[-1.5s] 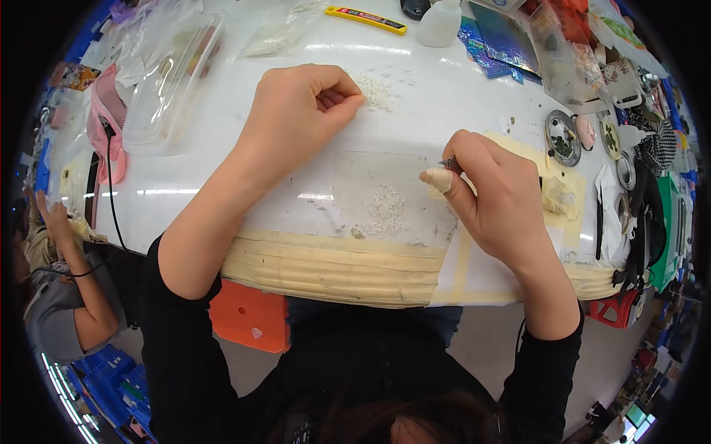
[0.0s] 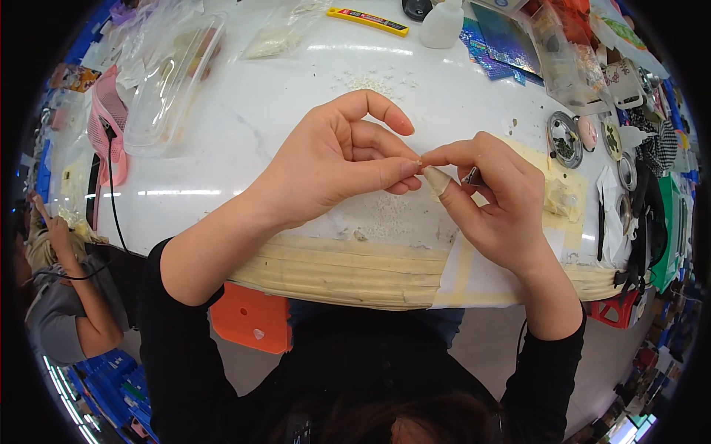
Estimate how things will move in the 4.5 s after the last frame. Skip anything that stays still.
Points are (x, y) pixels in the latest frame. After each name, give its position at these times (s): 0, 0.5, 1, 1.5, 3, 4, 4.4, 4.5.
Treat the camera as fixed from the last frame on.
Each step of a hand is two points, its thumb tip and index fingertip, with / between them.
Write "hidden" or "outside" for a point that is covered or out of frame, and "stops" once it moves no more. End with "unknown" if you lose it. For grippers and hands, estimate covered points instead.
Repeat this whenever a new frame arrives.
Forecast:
metal craft knife with black end: (471, 178) (464, 181) (460, 186) (455, 157) (458, 169) (443, 170) stops
tiny white plastic piece: (420, 162) (421, 168) (420, 162) (426, 160) (425, 163) (432, 169) stops
left hand: (409, 166)/(403, 133) (410, 172)/(407, 141) (411, 173)/(416, 172) (405, 169)/(417, 163) (403, 172)/(420, 158) (402, 174)/(423, 162) unknown
right hand: (448, 181)/(435, 162) (444, 183)/(433, 166) (448, 181)/(433, 166) (430, 174)/(446, 159) (438, 179)/(440, 157) (424, 182)/(447, 173) stops

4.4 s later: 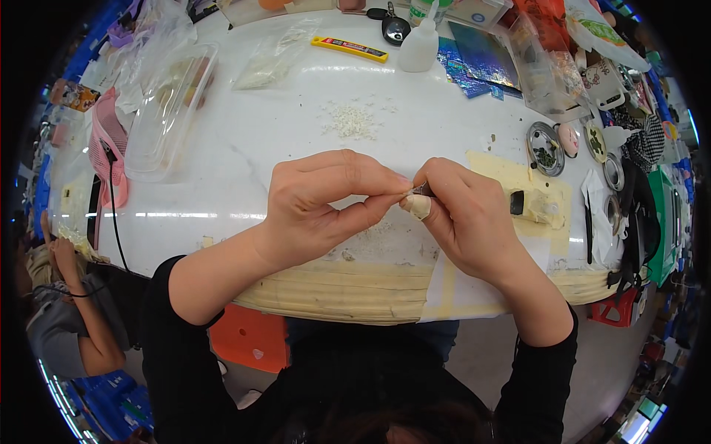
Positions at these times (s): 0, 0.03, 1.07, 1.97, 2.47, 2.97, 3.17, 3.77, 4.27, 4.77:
metal craft knife with black end: (422, 190) (422, 190) (424, 193) (423, 196) (449, 206) (459, 200) (463, 199) (444, 194) (445, 197) (425, 180)
tiny white plastic piece: (410, 192) (410, 192) (411, 194) (410, 192) (401, 179) (408, 189) (411, 188) (398, 181) (394, 171) (403, 182)
right hand: (406, 202)/(426, 191) (406, 202)/(426, 192) (407, 204)/(426, 194) (415, 205)/(426, 196) (434, 201)/(408, 176) (427, 198)/(418, 184) (428, 199)/(419, 185) (422, 197)/(408, 179) (426, 199)/(402, 173) (404, 200)/(426, 178)

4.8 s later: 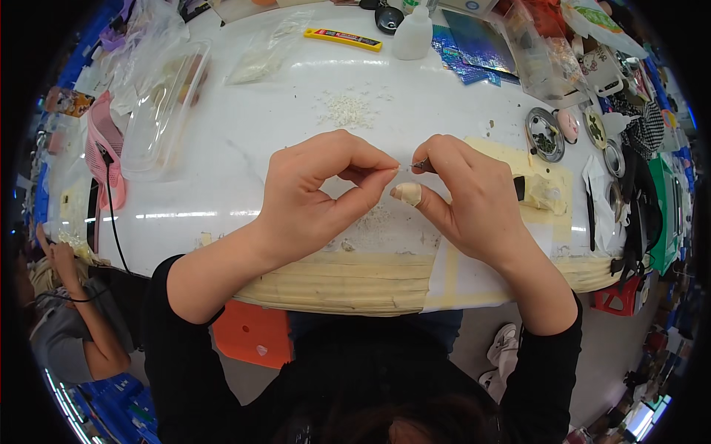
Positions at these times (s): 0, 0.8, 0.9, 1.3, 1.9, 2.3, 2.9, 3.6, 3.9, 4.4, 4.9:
metal craft knife with black end: (423, 166) (416, 174) (416, 175) (417, 177) (433, 191) (443, 190) (443, 181) (448, 173) (449, 177) (453, 182) (453, 182)
left hand: (379, 178)/(388, 169) (377, 178)/(395, 169) (376, 178)/(395, 170) (381, 182)/(389, 174) (383, 168)/(383, 175) (378, 157)/(378, 165) (351, 127)/(346, 129) (377, 196)/(383, 187) (389, 166)/(388, 171) (392, 168)/(398, 173) (389, 168)/(397, 170)
right hand: (402, 188)/(424, 165) (407, 183)/(426, 174) (409, 182)/(425, 175) (412, 184)/(426, 178) (419, 193)/(409, 168) (422, 187)/(416, 173) (429, 175)/(417, 164) (429, 172)/(421, 160) (427, 181)/(417, 164) stops

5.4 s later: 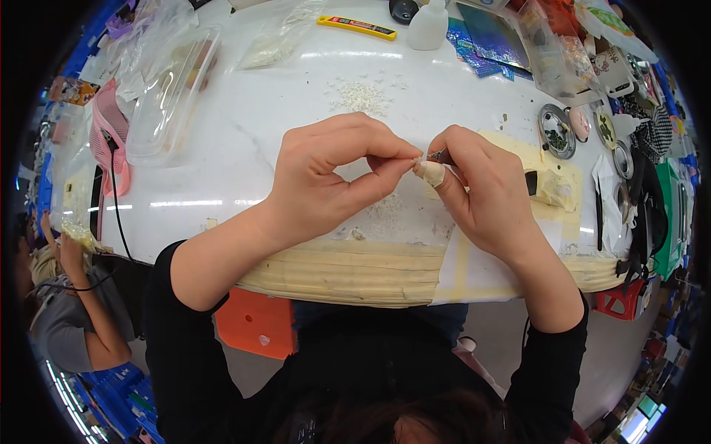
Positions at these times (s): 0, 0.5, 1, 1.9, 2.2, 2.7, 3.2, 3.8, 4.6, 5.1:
metal craft knife with black end: (440, 158) (436, 161) (436, 164) (449, 158) (467, 156) (475, 170) (474, 173) (472, 166) (462, 165) (464, 162)
left hand: (396, 166)/(411, 156) (395, 164)/(414, 155) (395, 166)/(411, 158) (398, 164)/(404, 158) (403, 162)/(407, 162) (402, 155)/(414, 166) (402, 168)/(407, 162) (398, 165)/(399, 165) (402, 176)/(402, 175) (400, 165)/(411, 169)
right hand: (422, 170)/(438, 159) (426, 170)/(438, 162) (428, 171)/(441, 165) (428, 173)/(444, 162) (450, 161)/(431, 143) (439, 168)/(428, 154) (440, 171)/(428, 157) (442, 171)/(430, 154) (431, 176)/(433, 165) (437, 175)/(437, 161)

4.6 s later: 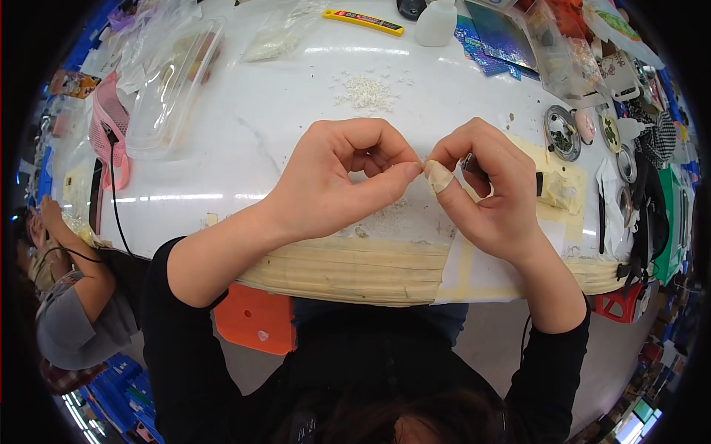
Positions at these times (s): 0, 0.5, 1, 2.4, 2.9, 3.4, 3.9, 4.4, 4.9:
metal craft knife with black end: (470, 164) (472, 161) (470, 174) (442, 160) stops
tiny white plastic piece: (423, 164) (429, 162) (426, 163) (426, 159) (427, 158) (428, 160) (429, 160) (429, 164) (416, 149)
left hand: (408, 174)/(409, 172) (408, 162)/(418, 166) (407, 174)/(410, 172) (392, 160)/(416, 154) (394, 160)/(417, 153) (385, 165)/(418, 151) (380, 165)/(416, 150) (383, 168)/(416, 153) (399, 154)/(403, 156)

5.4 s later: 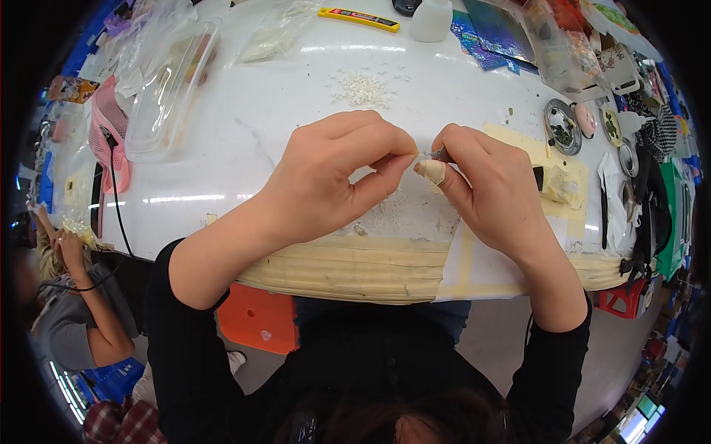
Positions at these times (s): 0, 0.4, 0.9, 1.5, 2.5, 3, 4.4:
left hand: (394, 161)/(405, 156) (384, 165)/(408, 154) (381, 172)/(408, 157) (399, 162)/(399, 168) (392, 169)/(402, 166) (384, 169)/(403, 163) (406, 157)/(399, 169)

